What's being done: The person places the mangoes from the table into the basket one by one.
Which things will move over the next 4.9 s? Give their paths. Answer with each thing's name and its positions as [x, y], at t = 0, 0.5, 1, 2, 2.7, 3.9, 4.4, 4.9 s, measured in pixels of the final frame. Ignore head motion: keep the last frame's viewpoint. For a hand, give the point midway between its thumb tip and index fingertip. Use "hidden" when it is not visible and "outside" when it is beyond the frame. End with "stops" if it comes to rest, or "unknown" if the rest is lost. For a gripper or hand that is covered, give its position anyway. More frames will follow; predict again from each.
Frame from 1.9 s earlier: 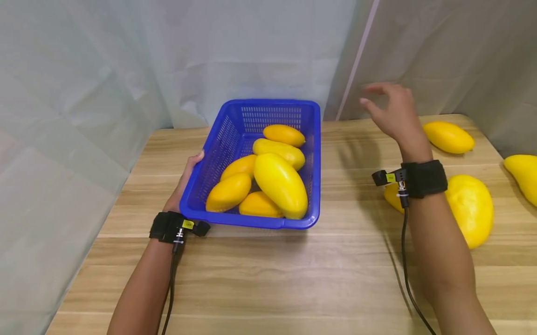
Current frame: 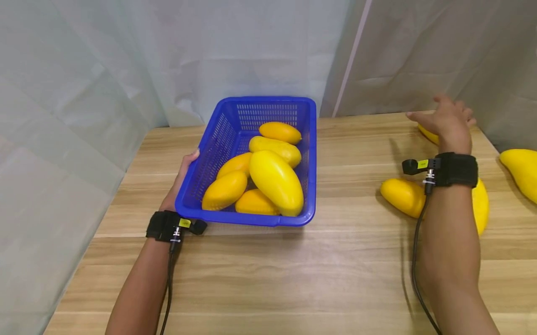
small orange-yellow mango: [435, 134] [435, 134] [439, 129] [429, 131] [420, 116] [393, 109] [379, 108] [367, 105]
right hand: [416, 103] [422, 114] [431, 118] [421, 119] [413, 105] [386, 100] [373, 99] [361, 96]

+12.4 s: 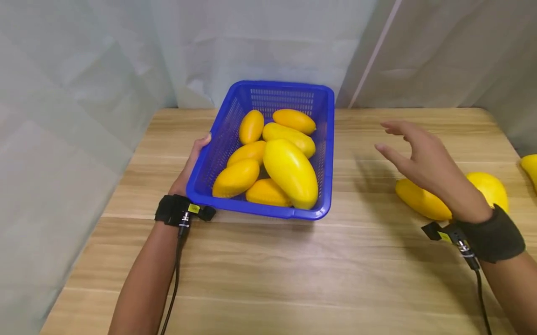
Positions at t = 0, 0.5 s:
right hand: [371, 135] [404, 160]

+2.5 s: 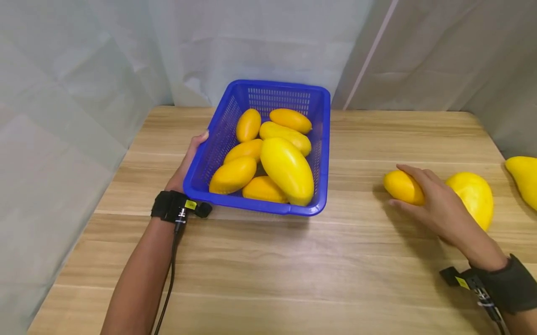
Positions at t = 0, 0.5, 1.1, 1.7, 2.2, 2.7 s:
small orange-yellow mango: [407, 189] [398, 185] [381, 173] [346, 157] [324, 152] [293, 151]
right hand: [386, 185] [377, 180] [360, 168] [331, 154] [306, 151] [273, 149]

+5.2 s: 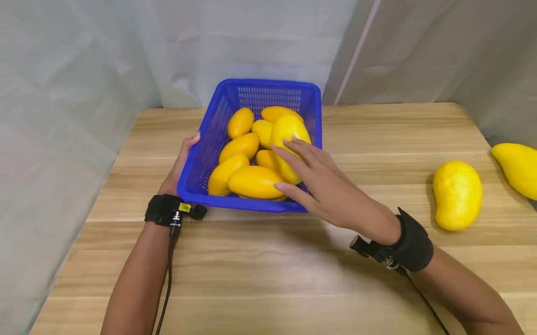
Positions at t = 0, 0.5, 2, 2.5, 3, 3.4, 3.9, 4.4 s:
right hand: [267, 168] [295, 167] [383, 161] [379, 169] [393, 161] [420, 158] [443, 164] [450, 173]

